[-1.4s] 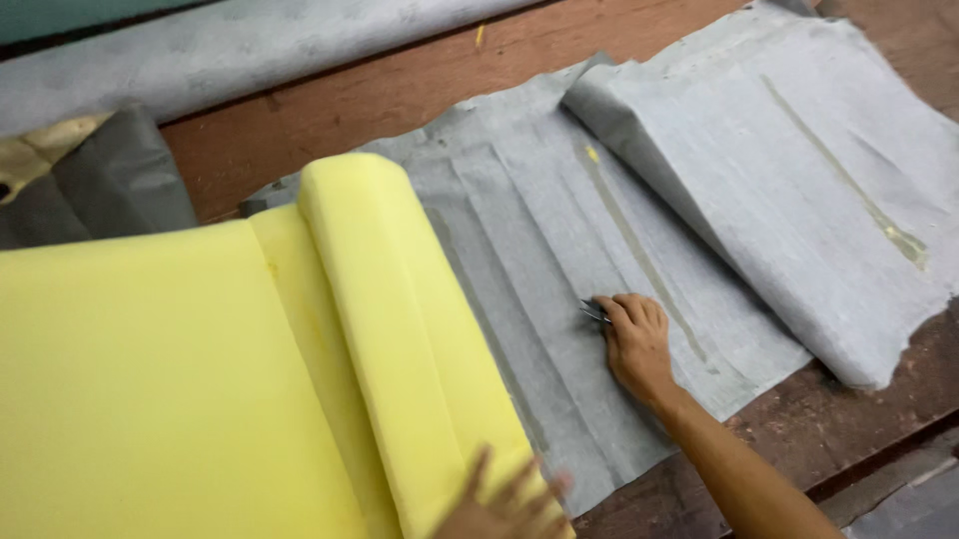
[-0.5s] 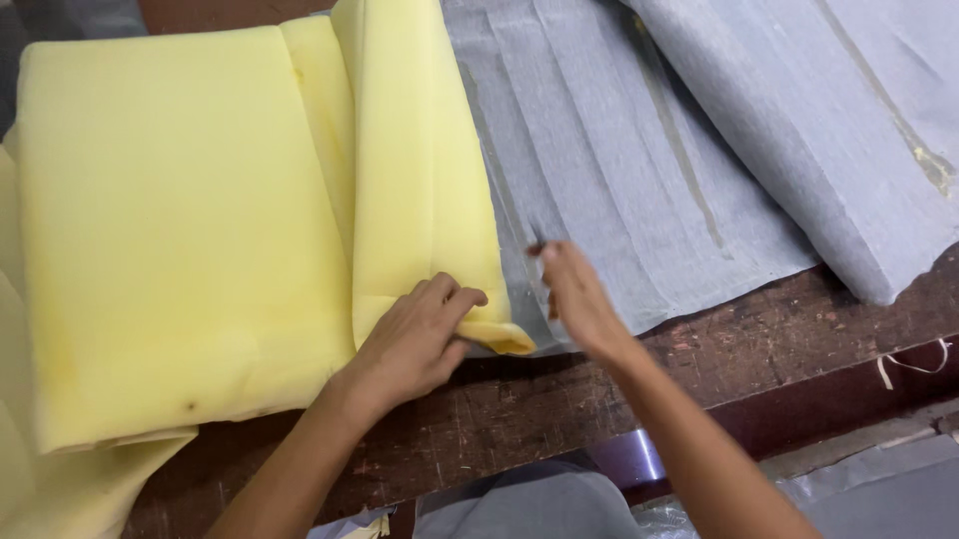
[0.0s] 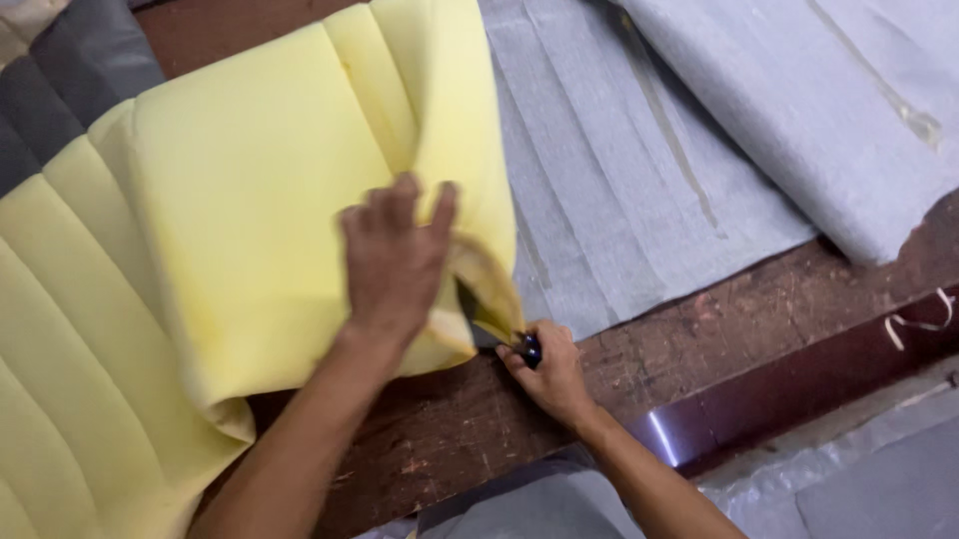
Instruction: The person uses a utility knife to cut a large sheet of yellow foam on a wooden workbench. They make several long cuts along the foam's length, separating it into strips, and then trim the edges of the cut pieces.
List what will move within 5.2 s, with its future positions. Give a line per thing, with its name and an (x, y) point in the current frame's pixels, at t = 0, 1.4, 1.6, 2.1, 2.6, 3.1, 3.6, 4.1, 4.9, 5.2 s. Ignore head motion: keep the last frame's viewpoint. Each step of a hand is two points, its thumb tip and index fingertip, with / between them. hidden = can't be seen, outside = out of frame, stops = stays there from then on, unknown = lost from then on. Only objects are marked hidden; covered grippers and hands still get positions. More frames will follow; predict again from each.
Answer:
yellow foam sheet with gray vinyl end flap: (270, 232) (564, 54) (668, 95) (662, 134) (633, 145) (623, 154) (607, 156) (626, 145) (640, 139) (636, 133)
blue-handled thread snips: (527, 347) hidden hidden hidden hidden (611, 341) (505, 340) (480, 367) (473, 381) (485, 370)
left hand: (429, 218)/(452, 178) outside outside (510, 294)/(506, 247) (467, 398)/(465, 395) (480, 376)/(462, 333) (443, 373)/(445, 352) (433, 265)/(336, 229) (344, 275)/(366, 249) (307, 265)/(239, 243)
right hand: (498, 344)/(522, 331) (501, 365)/(499, 342) (519, 339)/(520, 325) (576, 290)/(579, 290) (592, 275)/(591, 278) (611, 288)/(603, 298) (482, 363)/(500, 329) (470, 377)/(480, 343) (474, 386)/(479, 367) (472, 377)/(492, 364)

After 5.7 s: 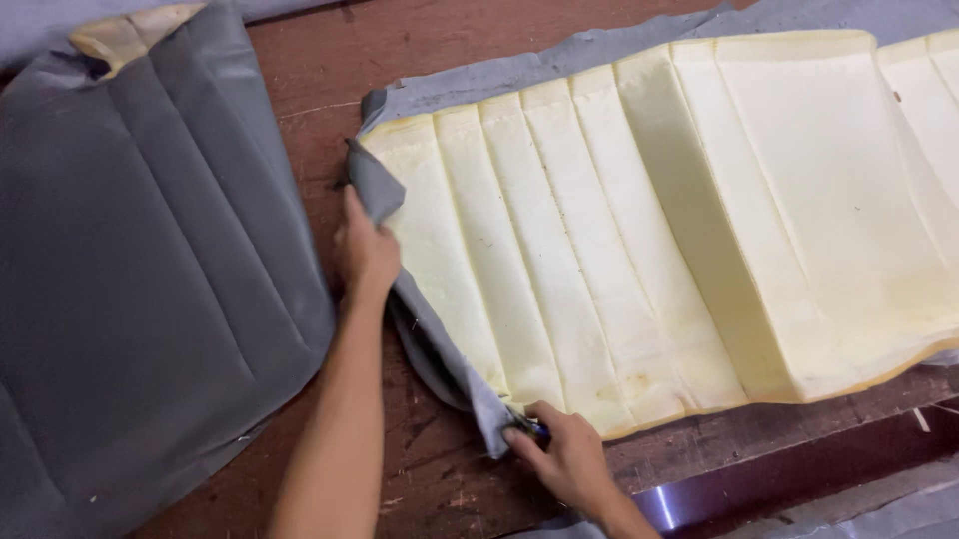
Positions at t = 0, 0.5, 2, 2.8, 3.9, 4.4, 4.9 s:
yellow foam sheet with gray vinyl end flap: (689, 232) (690, 245) (670, 257) (634, 253) (639, 241) (639, 246) (653, 240)
blue-handled thread snips: (529, 425) (500, 457) (530, 446) (499, 408) (617, 382) (545, 433) (534, 437)
left hand: (386, 222)/(342, 184) (362, 267)/(383, 251) (320, 228)/(270, 219) (405, 425)/(406, 406) (486, 385)/(517, 363) (421, 374)/(453, 349) (406, 337)/(425, 316)
right hand: (515, 438)/(524, 424) (487, 490)/(485, 433) (503, 470)/(502, 429) (487, 427)/(501, 405) (595, 386)/(595, 409) (525, 437)/(529, 437) (513, 440)/(523, 437)

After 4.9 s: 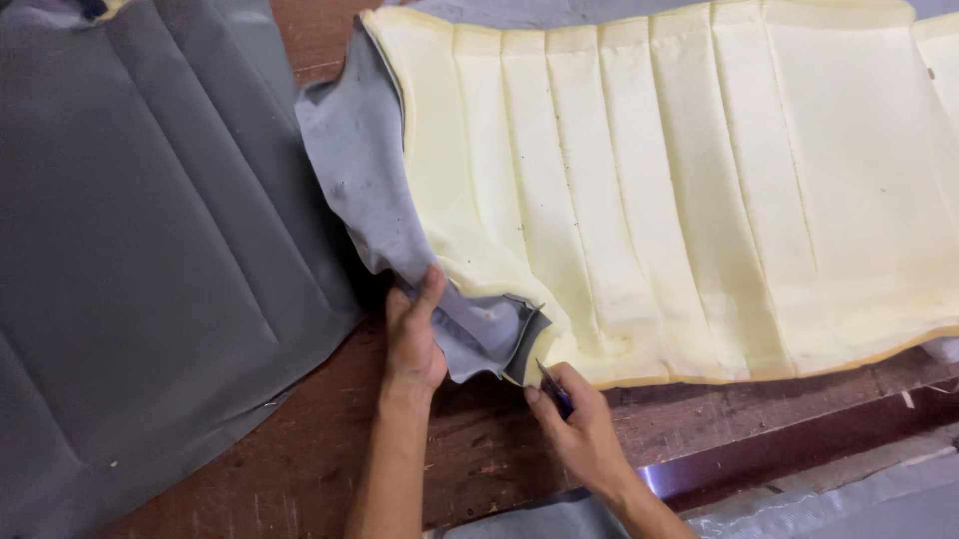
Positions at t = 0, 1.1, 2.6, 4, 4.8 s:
yellow foam sheet with gray vinyl end flap: (697, 195) (699, 204) (695, 212) (702, 187) (677, 207)
blue-handled thread snips: (551, 389) (503, 349) (620, 412) (635, 424) (591, 360)
left hand: (431, 280)/(447, 263) (412, 273)/(397, 294) (552, 363)/(540, 358) (583, 330)/(579, 331) (547, 394)/(543, 381)
right hand: (531, 391)/(540, 390) (482, 338)/(488, 333) (605, 407)/(598, 375) (608, 415)/(611, 393) (574, 371)/(574, 370)

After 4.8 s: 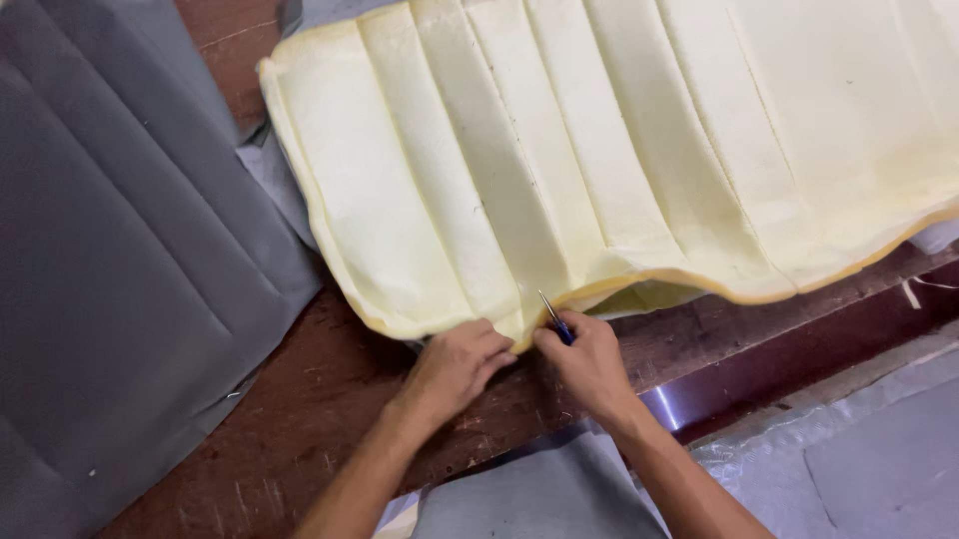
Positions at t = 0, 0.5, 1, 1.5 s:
yellow foam sheet with gray vinyl end flap: (622, 150) (629, 163) (621, 170) (606, 170)
blue-handled thread snips: (556, 320) (581, 362) stops
left hand: (511, 360)/(506, 349) (542, 345)/(540, 343) (542, 343)/(538, 343) (547, 353)/(542, 338)
right hand: (539, 334)/(541, 333) (584, 374)/(586, 359) (565, 366)/(567, 348) (565, 368)/(572, 358)

